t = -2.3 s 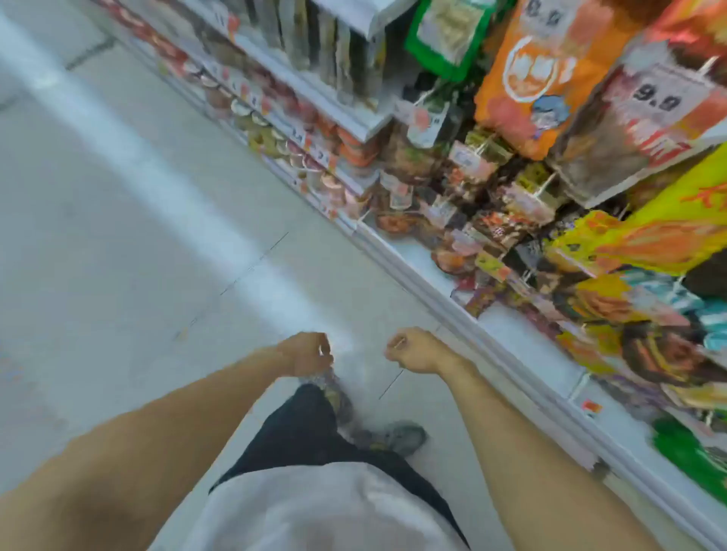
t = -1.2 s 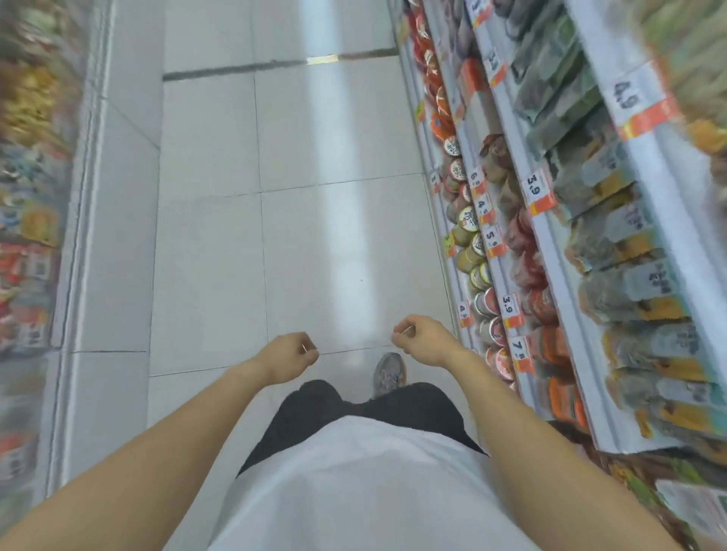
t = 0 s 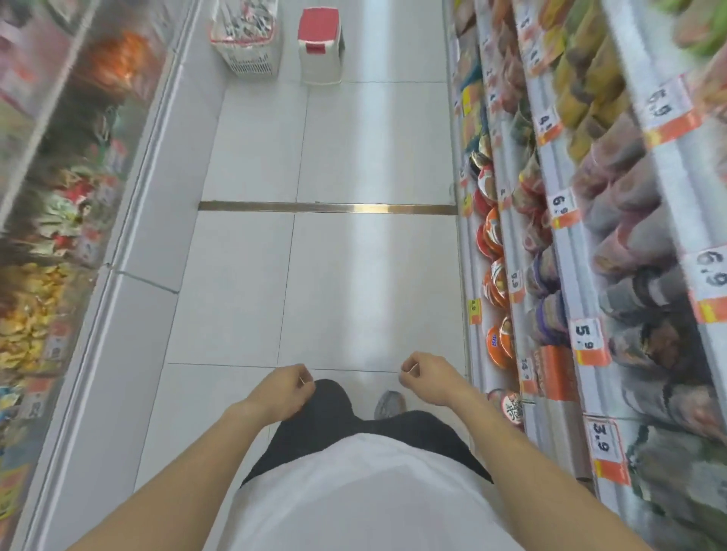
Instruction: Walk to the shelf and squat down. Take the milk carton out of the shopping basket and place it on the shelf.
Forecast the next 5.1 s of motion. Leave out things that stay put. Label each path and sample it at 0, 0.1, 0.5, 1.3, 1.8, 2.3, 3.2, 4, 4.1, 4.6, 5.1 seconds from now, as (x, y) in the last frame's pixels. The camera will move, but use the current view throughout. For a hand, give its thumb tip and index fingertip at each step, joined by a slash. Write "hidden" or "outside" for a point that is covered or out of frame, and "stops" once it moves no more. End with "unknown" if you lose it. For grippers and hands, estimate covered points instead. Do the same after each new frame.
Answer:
left hand: (310, 382)/(308, 388) (305, 340)/(305, 346) (302, 208)/(302, 216) (281, 10)/(281, 18) outside outside outside (258, 8)/(256, 12) (257, 12)/(254, 18) (262, 14)/(256, 14) (249, 0)/(251, 6)
right hand: (402, 374)/(404, 372) (399, 332)/(403, 331) (385, 187)/(389, 195) outside/(356, 4) outside outside outside outside/(264, 8) (269, 4)/(266, 14) (273, 10)/(267, 20) (254, 6)/(240, 11)

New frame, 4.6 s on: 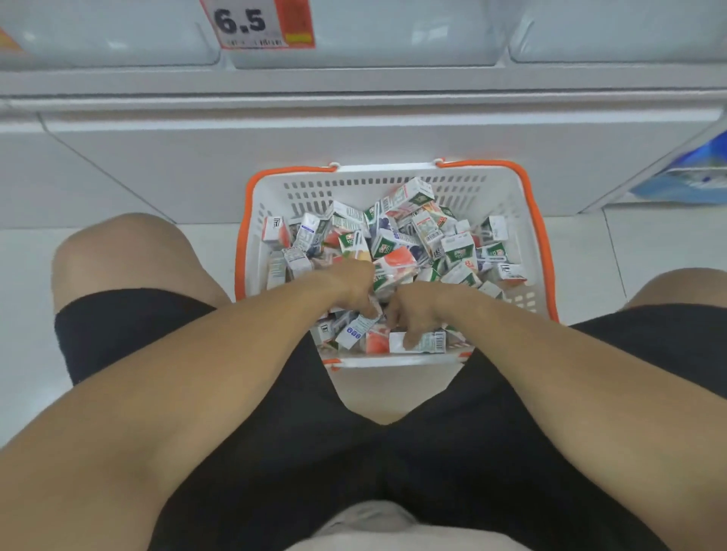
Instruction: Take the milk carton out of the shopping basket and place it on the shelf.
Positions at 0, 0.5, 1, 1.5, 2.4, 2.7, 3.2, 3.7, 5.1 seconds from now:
pink peach juice carton: (393, 268) (387, 268) (389, 248) outside outside outside outside outside outside
purple grape juice carton: hidden (342, 300) (295, 195) outside outside outside outside outside outside
left hand: (376, 316)/(359, 298) (356, 281)/(328, 293) (277, 177)/(289, 201) (183, 12)/outside outside outside outside outside (458, 13)/outside
right hand: (404, 349)/(390, 324) (410, 282)/(390, 241) (391, 271)/(400, 230) (363, 8)/outside outside outside outside outside outside

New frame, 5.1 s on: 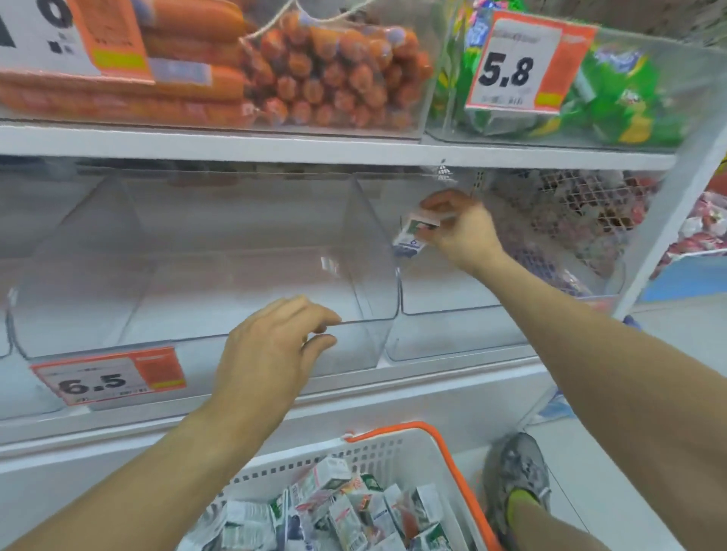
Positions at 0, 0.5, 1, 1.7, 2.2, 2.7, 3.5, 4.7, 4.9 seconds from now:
purple grape juice carton: (416, 232) (386, 218) hidden hidden hidden hidden (373, 227) stops
orange juice carton: hidden hidden hidden (385, 550) (396, 491) (361, 467) (179, 252) (165, 242) (165, 242)
purple grape juice carton: hidden hidden hidden (318, 550) (320, 546) (274, 491) (200, 395) (284, 410) (344, 394)
left hand: (332, 344)/(334, 324) (336, 332)/(336, 326) (324, 344)/(327, 314) outside/(297, 533) outside/(302, 541) (293, 521)/(280, 495) (126, 404)/(117, 391) (235, 397)/(241, 401) (330, 376)/(323, 363)
right hand: (421, 235)/(425, 211) (383, 231)/(380, 206) (401, 389)/(407, 384) outside/(376, 526) (393, 509)/(383, 461) (362, 479)/(369, 420) (157, 251)/(186, 208) (241, 424)/(207, 356) (335, 404)/(313, 353)

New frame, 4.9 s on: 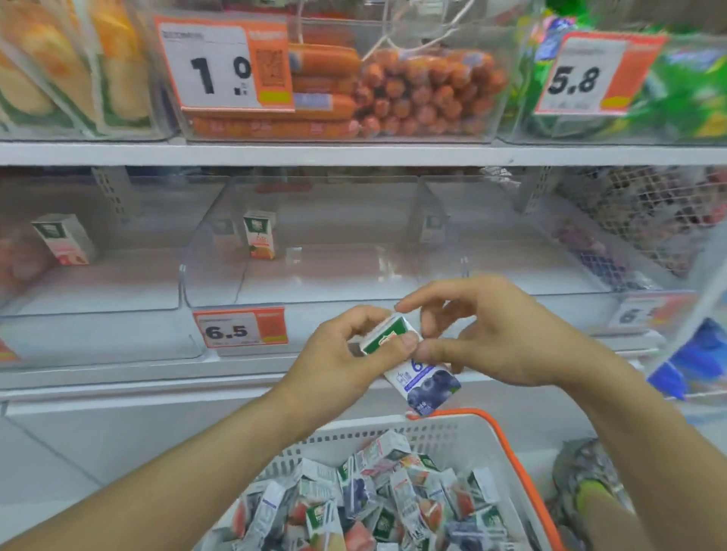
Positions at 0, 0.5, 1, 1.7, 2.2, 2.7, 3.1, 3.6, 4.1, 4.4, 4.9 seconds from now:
purple grape juice carton: (411, 365) (521, 225) (450, 220) (438, 234) stops
orange juice carton: hidden hidden hidden hidden hidden hidden (345, 537) (356, 502) (348, 440) (332, 415) (294, 411)
orange juice carton: hidden hidden hidden hidden (404, 508) (404, 508) (417, 529) (406, 523) (391, 426) (375, 401) (352, 390)
left hand: (410, 333)/(402, 325) (436, 321)/(424, 286) (418, 314)/(416, 299) (422, 397)/(429, 381) outside/(356, 533) (341, 520)/(313, 488) (348, 519)/(323, 495) (363, 526)/(340, 510) (345, 434)/(338, 411) (336, 407)/(339, 393) (308, 372)/(305, 404)
right hand: (414, 354)/(397, 314) (534, 233)/(544, 195) (442, 239)/(445, 218) (462, 365)/(469, 359) (421, 535)/(401, 485) (417, 508)/(408, 487) outside/(419, 518) outside/(424, 522) (397, 452)/(393, 430) (368, 404)/(357, 407) (355, 407)/(340, 393)

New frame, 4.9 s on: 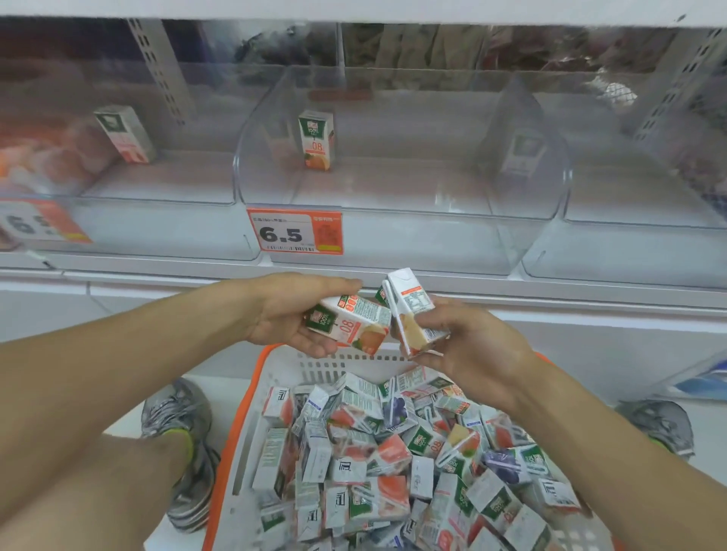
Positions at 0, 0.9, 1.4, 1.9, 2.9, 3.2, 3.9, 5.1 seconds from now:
orange juice carton: (348, 323) (349, 326) (392, 314) (359, 368) (320, 90) (304, 129) (313, 132) (313, 132)
orange juice carton: (410, 310) (395, 338) (398, 352) (388, 365) (311, 124) (299, 158) (306, 160) (307, 161)
left hand: (364, 286)/(358, 318) (394, 315)/(396, 326) (399, 347)/(403, 331) (393, 345)/(382, 340) (287, 211)/(233, 129) (294, 210)/(235, 129) (291, 213)/(234, 133) (353, 448)/(337, 428)
right hand: (414, 327)/(396, 313) (384, 372)/(387, 312) (405, 366)/(401, 308) (401, 366)/(390, 334) (309, 148)/(336, 71) (300, 169)/(297, 111) (305, 170)/(339, 125) (349, 478)/(336, 424)

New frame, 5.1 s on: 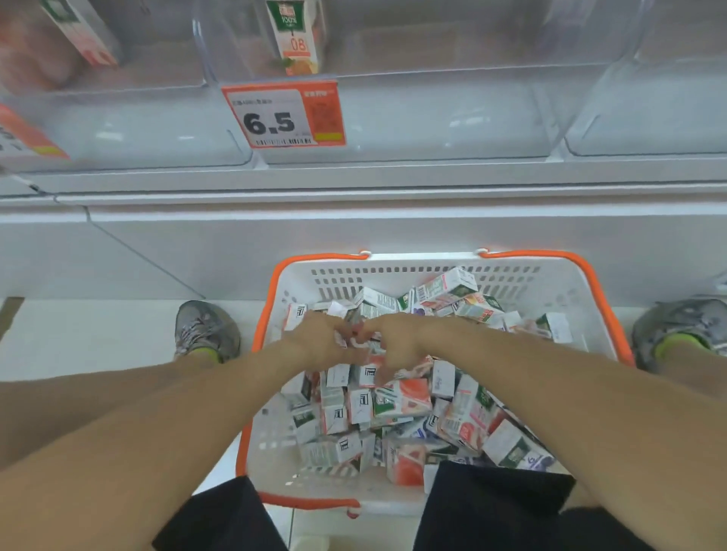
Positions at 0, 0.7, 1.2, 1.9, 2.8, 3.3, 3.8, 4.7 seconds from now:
pink peach juice carton: (370, 354) (392, 294) (419, 260) (205, 166) (65, 34) (59, 32) (59, 32) hidden
purple grape juice carton: (338, 352) (315, 301) (303, 285) (85, 187) (0, 224) (9, 205) (368, 96) outside
left hand: (373, 355)/(356, 339) (312, 310)/(337, 294) (335, 301)/(368, 268) (126, 216)/(174, 155) (36, 250)/(34, 209) (26, 213)/(63, 177) (358, 166)/(378, 107) (478, 106)/(468, 87)
right hand: (371, 382)/(356, 336) (375, 311)/(370, 295) (433, 276)/(393, 223) (208, 137)/(241, 106) (58, 24)/outside (16, 128)/outside (376, 158)/(379, 52) outside

